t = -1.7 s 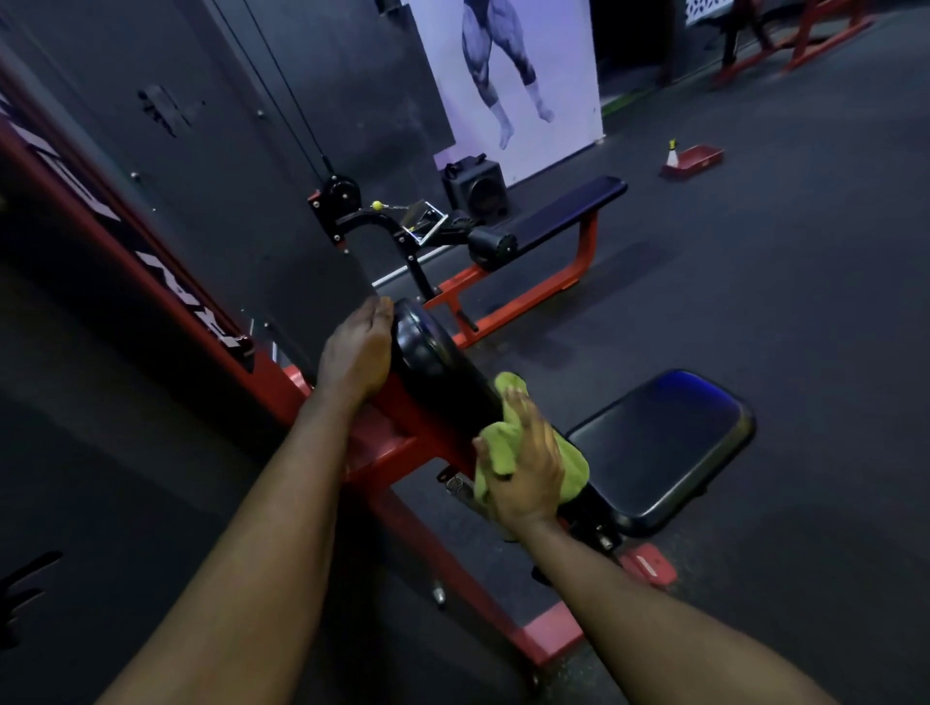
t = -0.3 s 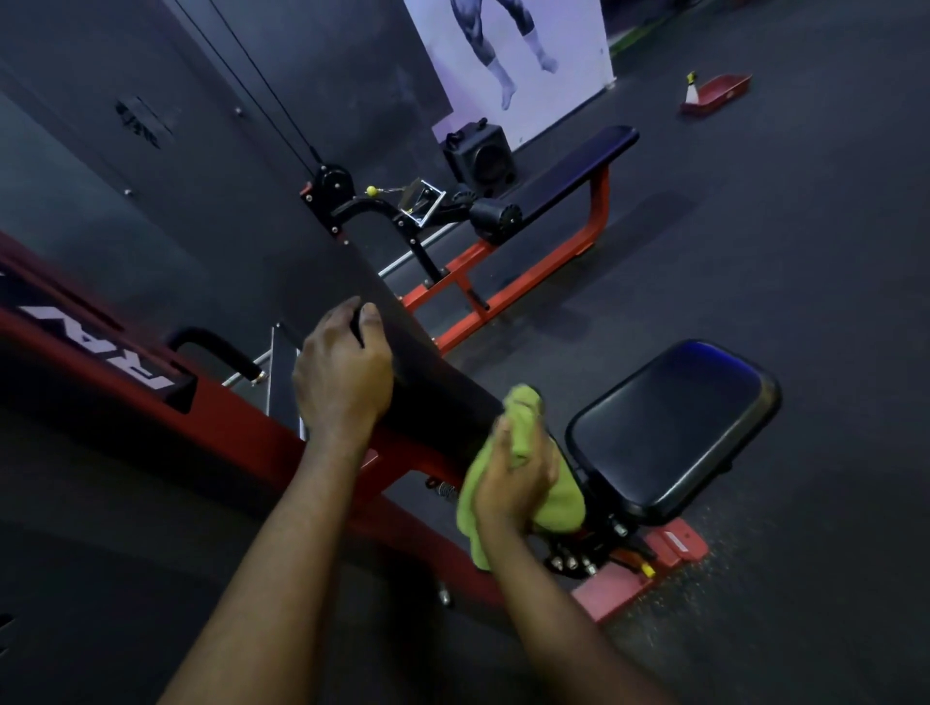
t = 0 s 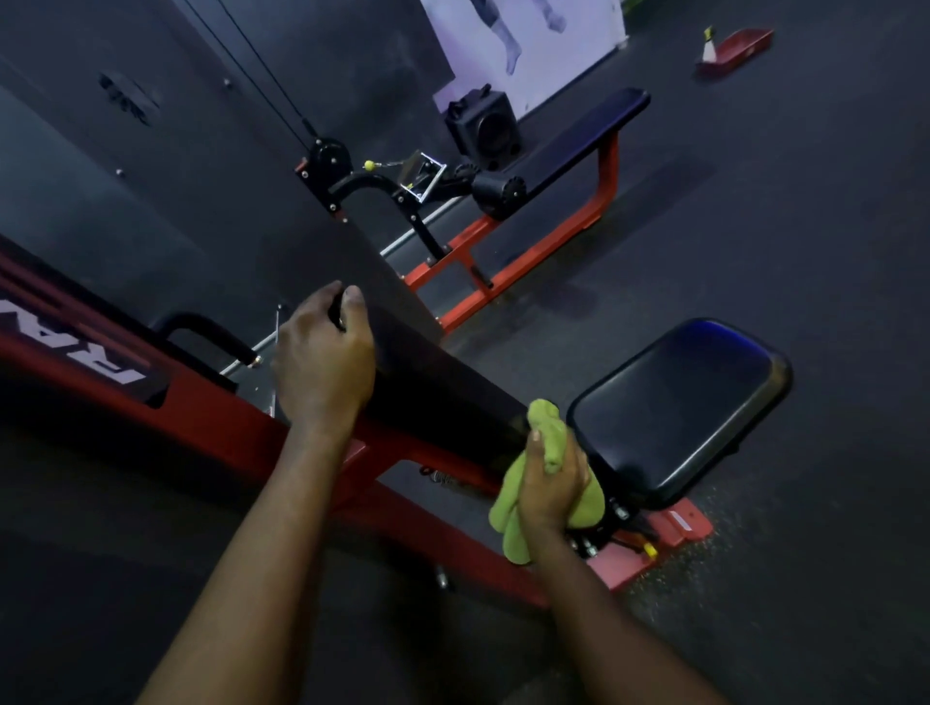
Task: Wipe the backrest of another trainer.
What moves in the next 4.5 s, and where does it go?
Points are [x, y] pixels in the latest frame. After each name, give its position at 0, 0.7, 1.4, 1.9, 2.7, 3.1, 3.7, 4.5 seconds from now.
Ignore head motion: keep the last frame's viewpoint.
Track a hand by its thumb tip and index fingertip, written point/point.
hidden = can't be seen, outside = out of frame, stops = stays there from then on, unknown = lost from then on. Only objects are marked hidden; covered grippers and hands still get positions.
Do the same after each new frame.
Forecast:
lime green cleaning cloth: [543, 481] [565, 440] [534, 410] [437, 345] [500, 384] [556, 445] [599, 425] [652, 230]
left hand: [347, 282]/[341, 276] [352, 286]/[346, 277] [354, 283]/[350, 273] [320, 273]/[304, 258] [338, 281]/[327, 274] [340, 277]/[328, 281] [368, 296]/[363, 297] [600, 251]/[589, 267]
right hand: [538, 429]/[548, 426] [534, 398]/[544, 408] [504, 371]/[497, 387] [371, 295]/[360, 276] [456, 352]/[465, 363] [518, 389]/[527, 405] [544, 350]/[525, 336] [610, 163]/[620, 190]

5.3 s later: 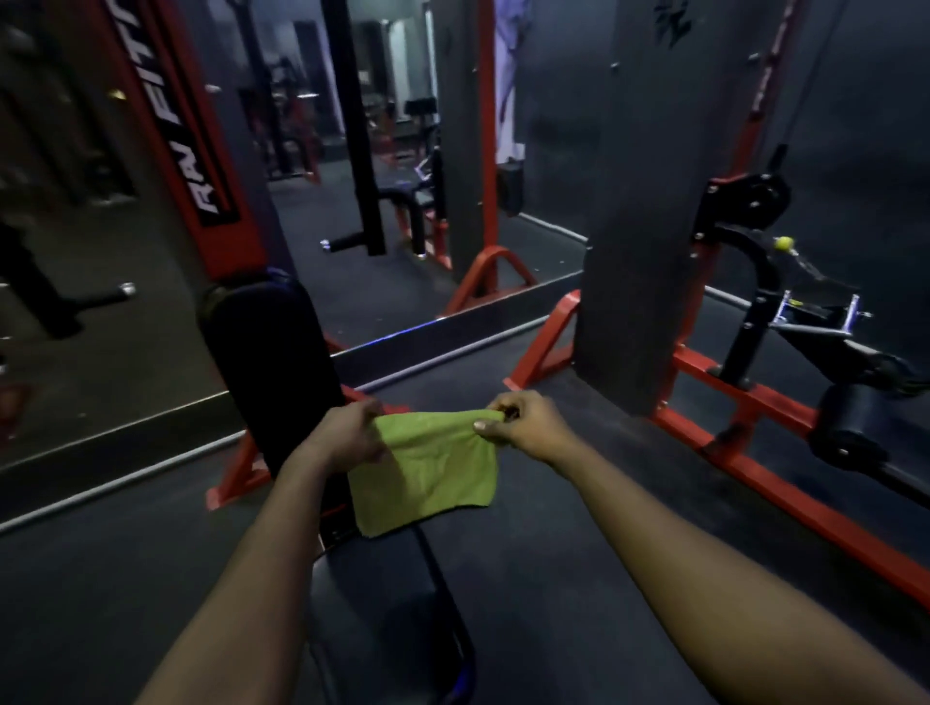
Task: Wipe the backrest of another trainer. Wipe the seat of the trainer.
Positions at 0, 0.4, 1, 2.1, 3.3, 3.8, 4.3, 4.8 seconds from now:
lime green cleaning cloth: [427, 468] [500, 431] [505, 399] [428, 488] [373, 478] [429, 541] [424, 537] [420, 558]
left hand: [381, 457]/[378, 423] [493, 405]/[471, 404] [481, 365]/[452, 365] [268, 575]/[264, 547] [62, 572]/[69, 575] [345, 440]/[341, 480] [284, 555]/[310, 515] [305, 675]/[319, 656]
right hand: [474, 432]/[487, 433] [463, 346]/[484, 368] [510, 363]/[508, 359] [467, 409]/[472, 395] [454, 343]/[471, 351] [372, 437]/[383, 422] [385, 468]/[366, 455] [405, 534]/[381, 531]

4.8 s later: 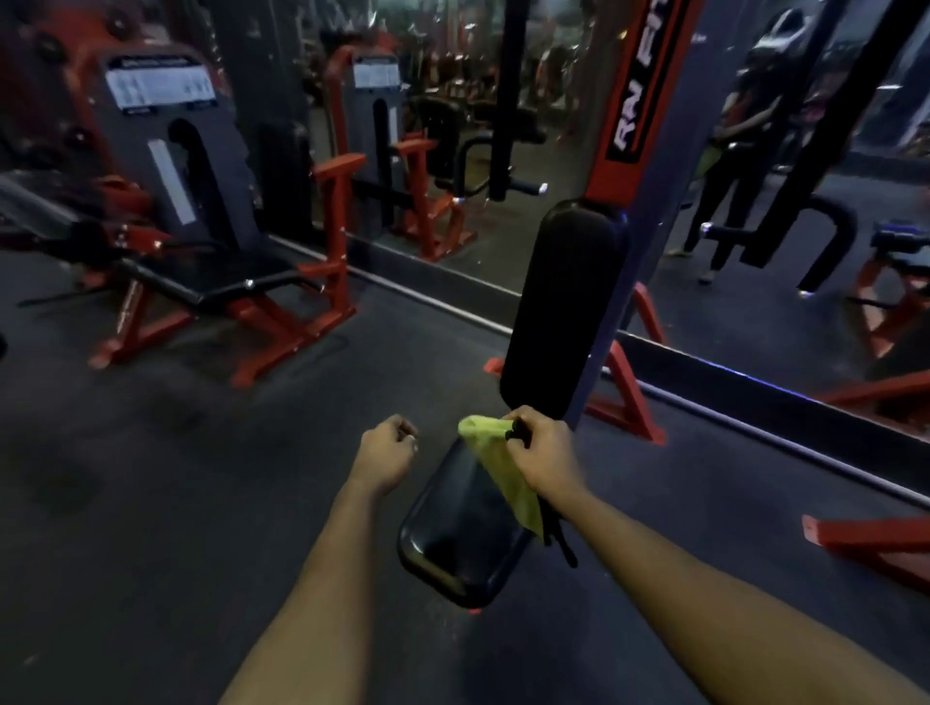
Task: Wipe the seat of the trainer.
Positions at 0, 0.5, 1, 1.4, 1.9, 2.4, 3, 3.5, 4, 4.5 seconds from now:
lime green cleaning cloth: [507, 468] [484, 526] [453, 521] [458, 537] [460, 542] [473, 525] [489, 552] [495, 556] [510, 523] [530, 494]
left hand: [403, 442]/[416, 442] [402, 561]/[405, 554] [388, 570]/[394, 554] [381, 572]/[391, 562] [382, 572]/[393, 559] [395, 561]/[406, 550] [396, 560]/[405, 557] [398, 557]/[406, 558] [411, 504]/[404, 517] [403, 509]/[401, 521]
right hand: [513, 443]/[504, 426] [451, 566]/[438, 509] [407, 546]/[395, 513] [427, 570]/[402, 549] [436, 577]/[408, 560] [446, 544]/[424, 519] [465, 582]/[444, 546] [465, 564]/[456, 531] [490, 521]/[501, 494] [516, 484]/[532, 463]

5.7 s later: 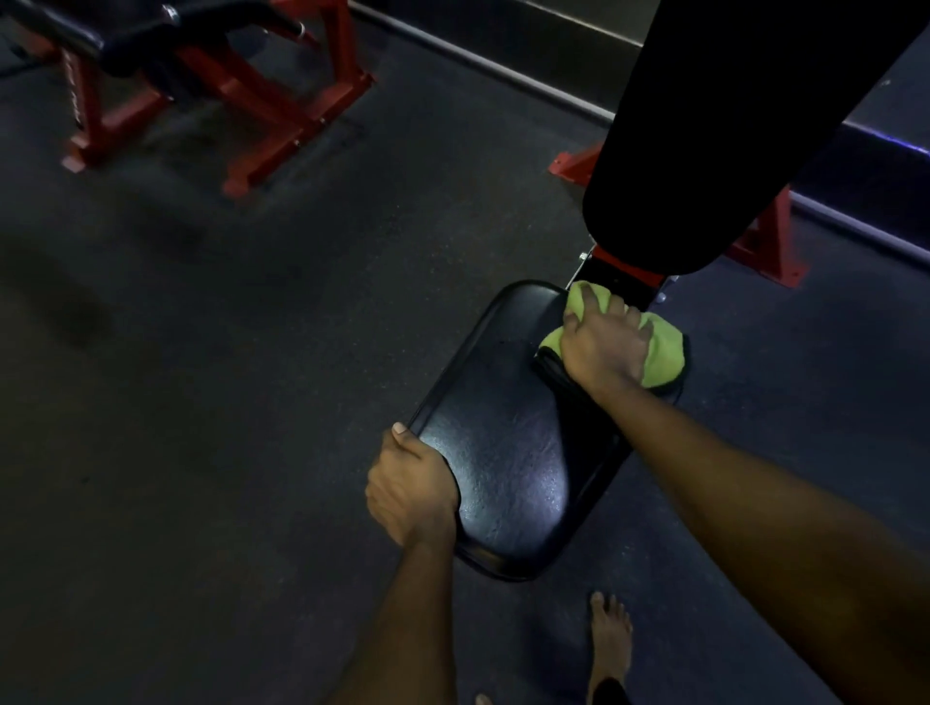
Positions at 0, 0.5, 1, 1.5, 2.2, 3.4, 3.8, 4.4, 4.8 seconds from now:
lime green cleaning cloth: [616, 343] [588, 318] [563, 306] [564, 313] [578, 340] [538, 502] [498, 396] [569, 505] [577, 475]
left hand: [395, 425]/[406, 438] [393, 428]/[405, 439] [391, 429]/[405, 437] [387, 431]/[406, 440] [383, 436]/[410, 451] [343, 472]/[385, 462] [300, 514]/[351, 500] [372, 484]/[402, 475] [419, 417]/[405, 420]
right hand: [572, 317]/[590, 291] [549, 294]/[559, 271] [526, 279]/[529, 266] [521, 311]/[507, 289] [524, 358]/[508, 315] [480, 511]/[472, 459] [437, 394]/[438, 362] [508, 488]/[568, 432] [581, 446]/[647, 445]

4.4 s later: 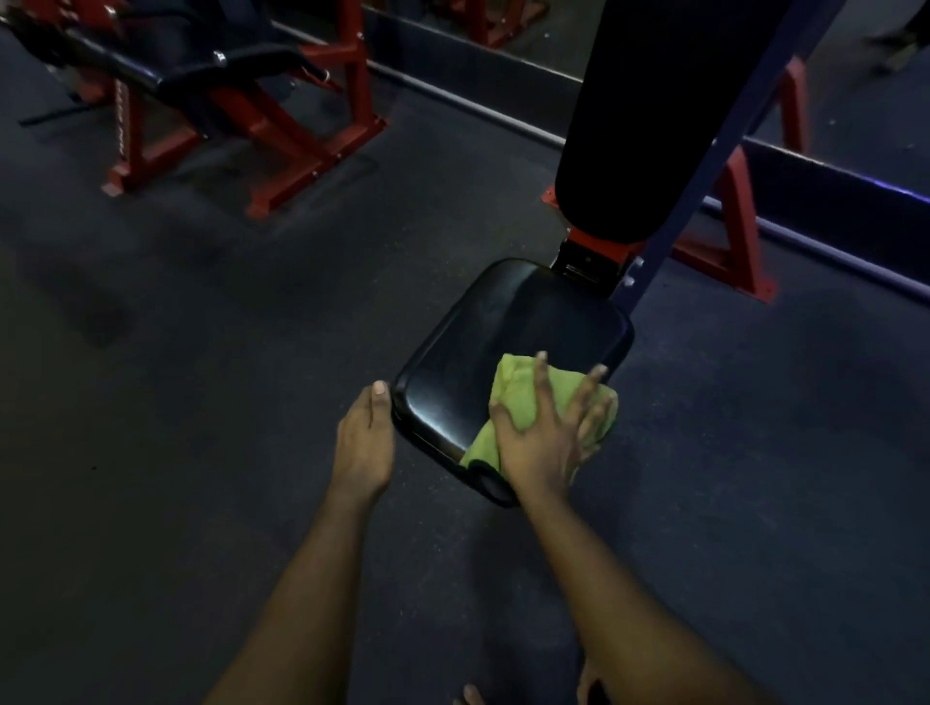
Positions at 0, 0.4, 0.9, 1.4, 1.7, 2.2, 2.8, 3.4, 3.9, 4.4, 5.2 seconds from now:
lime green cleaning cloth: [541, 419] [550, 403] [555, 398] [604, 318] [601, 323] [502, 269] [482, 283] [461, 314] [436, 411] [447, 428] [486, 434]
left hand: [376, 381]/[400, 387] [416, 348]/[404, 362] [405, 361]/[401, 363] [409, 356]/[405, 360] [413, 356]/[405, 356] [409, 356]/[414, 363] [400, 358]/[410, 370] [344, 407]/[363, 419] [318, 457]/[339, 470] [317, 453]/[336, 470] [341, 432]/[358, 455]
right hand: [489, 405]/[540, 357] [553, 375]/[609, 379] [540, 375]/[609, 369] [607, 288]/[618, 301] [584, 292]/[602, 281] [473, 256]/[485, 255] [447, 286]/[463, 280] [404, 336]/[419, 331] [399, 476]/[399, 451] [420, 497]/[412, 467] [467, 514]/[423, 460]

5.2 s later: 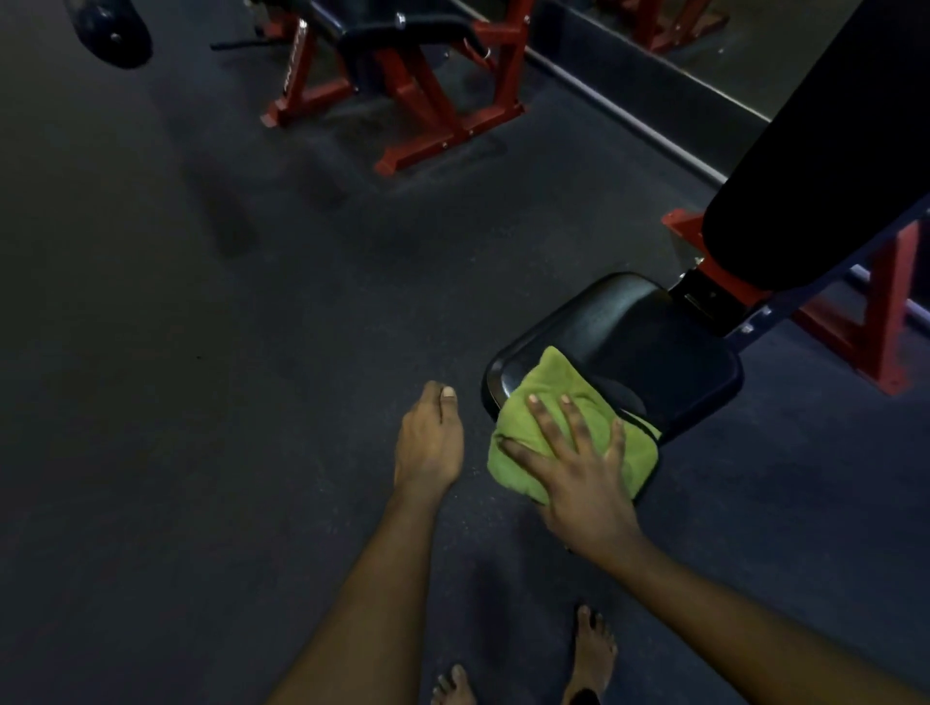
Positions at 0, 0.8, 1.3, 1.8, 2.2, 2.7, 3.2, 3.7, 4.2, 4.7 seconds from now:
lime green cleaning cloth: [570, 432] [615, 425] [661, 414] [682, 327] [618, 357] [593, 433] [883, 442] hidden hidden hidden
left hand: [446, 387]/[454, 412] [495, 358]/[494, 371] [498, 348]/[498, 362] [491, 344]/[499, 354] [494, 345]/[493, 341] [507, 374]/[545, 300] outside unknown
right hand: [530, 499]/[505, 436] [569, 412]/[587, 378] [628, 400]/[650, 371] [659, 305]/[669, 286] [569, 353]/[561, 327] [609, 365]/[604, 351] outside unknown

